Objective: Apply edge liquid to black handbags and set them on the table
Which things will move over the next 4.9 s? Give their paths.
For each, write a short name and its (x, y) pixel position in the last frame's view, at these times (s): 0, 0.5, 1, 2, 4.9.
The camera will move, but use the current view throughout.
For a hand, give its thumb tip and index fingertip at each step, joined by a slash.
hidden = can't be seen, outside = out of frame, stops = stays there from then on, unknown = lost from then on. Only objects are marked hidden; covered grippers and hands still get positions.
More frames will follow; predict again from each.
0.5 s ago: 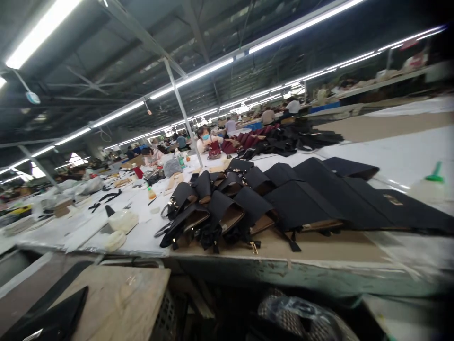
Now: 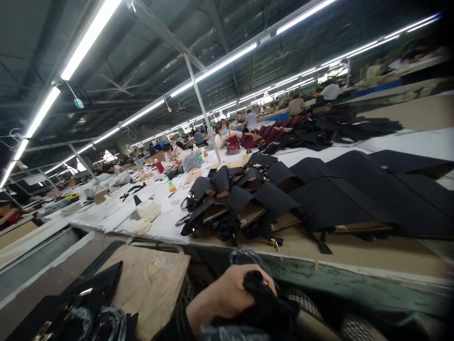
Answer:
black handbag with plastic-wrapped handles: (262, 320) outside outside outside outside
left hand: (269, 298)/(273, 297) (291, 324)/(275, 315) outside outside (312, 337)/(302, 322)

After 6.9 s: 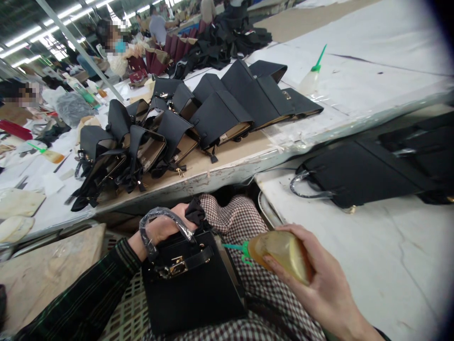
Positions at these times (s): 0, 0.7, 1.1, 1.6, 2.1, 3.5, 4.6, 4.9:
squeeze bottle of amber liquid with green nozzle: (278, 253) (280, 258) (280, 253) (280, 270) (281, 279) (278, 275) (266, 245) (263, 244)
left hand: (195, 229)/(199, 224) (198, 228)/(201, 224) (199, 228)/(202, 224) (202, 230)/(205, 224) (203, 231)/(206, 224) (199, 235)/(202, 228) (190, 275)/(190, 281) (190, 286)/(189, 291)
right hand: (269, 254)/(278, 233) (270, 257)/(278, 238) (271, 257)/(284, 233) (272, 270)/(276, 249) (271, 278)/(274, 258) (267, 272)/(270, 256) (258, 243)/(264, 231) (257, 244)/(263, 231)

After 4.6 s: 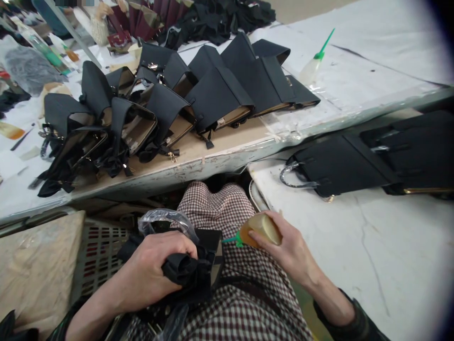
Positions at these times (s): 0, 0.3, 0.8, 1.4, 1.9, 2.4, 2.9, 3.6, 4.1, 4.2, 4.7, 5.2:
black handbag with plastic-wrapped handles: (184, 270) (182, 275) (181, 279) (179, 285) (178, 291) (181, 289) stops
squeeze bottle of amber liquid with green nozzle: (259, 231) (257, 230) (261, 234) (261, 242) (258, 249) (257, 246) (262, 248) (263, 257) (270, 275) (268, 269) (273, 271) (278, 279)
left hand: (185, 263)/(186, 269) (185, 274)/(184, 280) (186, 277)/(184, 285) (184, 286)/(183, 295) (184, 298)/(184, 309) (186, 295)/(186, 308) (189, 289)/(189, 304) (189, 289)/(189, 302) (194, 288)/(189, 303) stops
right hand: (252, 229)/(258, 218) (251, 230)/(257, 218) (255, 231)/(261, 222) (257, 239)/(260, 228) (251, 243)/(254, 235) (252, 241)/(255, 234) (257, 246)/(260, 235) (256, 247)/(255, 248) (264, 265)/(259, 264) (262, 260)/(259, 258) (264, 263)/(264, 255) (269, 268)/(266, 266)

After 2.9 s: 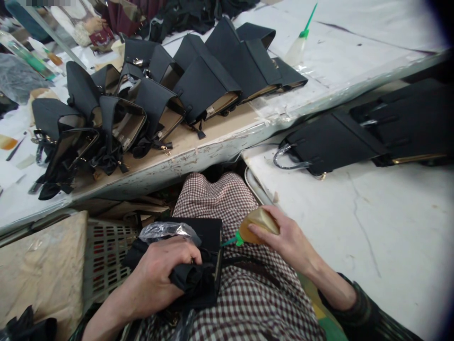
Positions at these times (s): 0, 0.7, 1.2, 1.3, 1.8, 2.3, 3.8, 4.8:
black handbag with plastic-wrapped handles: (183, 263) (182, 262) (183, 264) (182, 264) (183, 263) (183, 263) (167, 231) (202, 250)
squeeze bottle of amber liquid with green nozzle: (258, 225) (258, 233) (263, 246) (263, 241) (267, 243) (271, 248) (281, 264) (264, 221)
left hand: (189, 265)/(190, 276) (189, 265)/(189, 274) (193, 263)/(189, 274) (194, 263)/(190, 274) (192, 261)/(188, 273) (193, 261)/(189, 272) (136, 222)/(126, 214) (202, 261)/(217, 232)
right hand: (252, 223)/(255, 214) (251, 224)/(251, 227) (257, 237)/(254, 239) (255, 233)/(255, 234) (258, 236)/(259, 231) (262, 239)/(261, 239) (292, 247)/(254, 249) (272, 207)/(246, 217)

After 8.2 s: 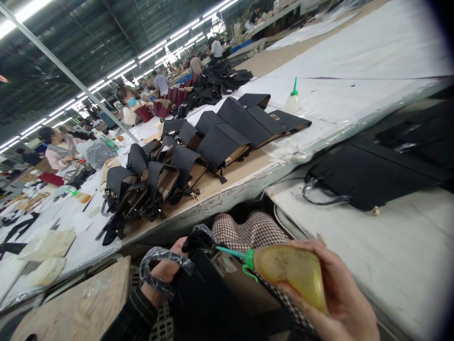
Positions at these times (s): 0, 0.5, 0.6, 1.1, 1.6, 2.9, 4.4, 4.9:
squeeze bottle of amber liquid with green nozzle: (289, 273) (295, 272) (305, 266) (301, 255) (291, 252) (295, 257) (309, 273) (295, 266)
right hand: (282, 279)/(296, 246) (288, 277)/(298, 245) (297, 271)/(307, 239) (292, 257)/(296, 234) (283, 257)/(286, 234) (284, 260)/(288, 238) (300, 272)/(302, 255) (284, 267)/(292, 248)

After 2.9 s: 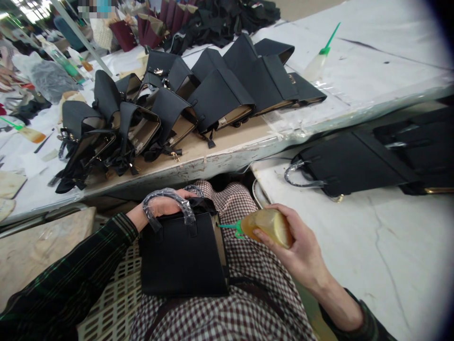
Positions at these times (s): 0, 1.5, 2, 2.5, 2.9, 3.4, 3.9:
black handbag with plastic-wrapped handles: (182, 252) (177, 248) (185, 255) (185, 259) (183, 261) (180, 270) (180, 270)
squeeze bottle of amber liquid with green nozzle: (266, 228) (274, 242) (262, 234) (256, 237) (261, 238) (257, 250) (264, 251)
left hand: (194, 210)/(202, 209) (178, 216)/(184, 214) (174, 244)/(184, 250) (174, 254)/(183, 262) (171, 264)/(183, 271) (159, 291)/(181, 295) (164, 286)/(183, 292)
right hand: (255, 229)/(265, 210) (267, 241)/(272, 225) (252, 234)/(263, 219) (249, 236)/(257, 222) (255, 236)/(261, 225) (250, 245)/(255, 234) (258, 244)/(263, 239)

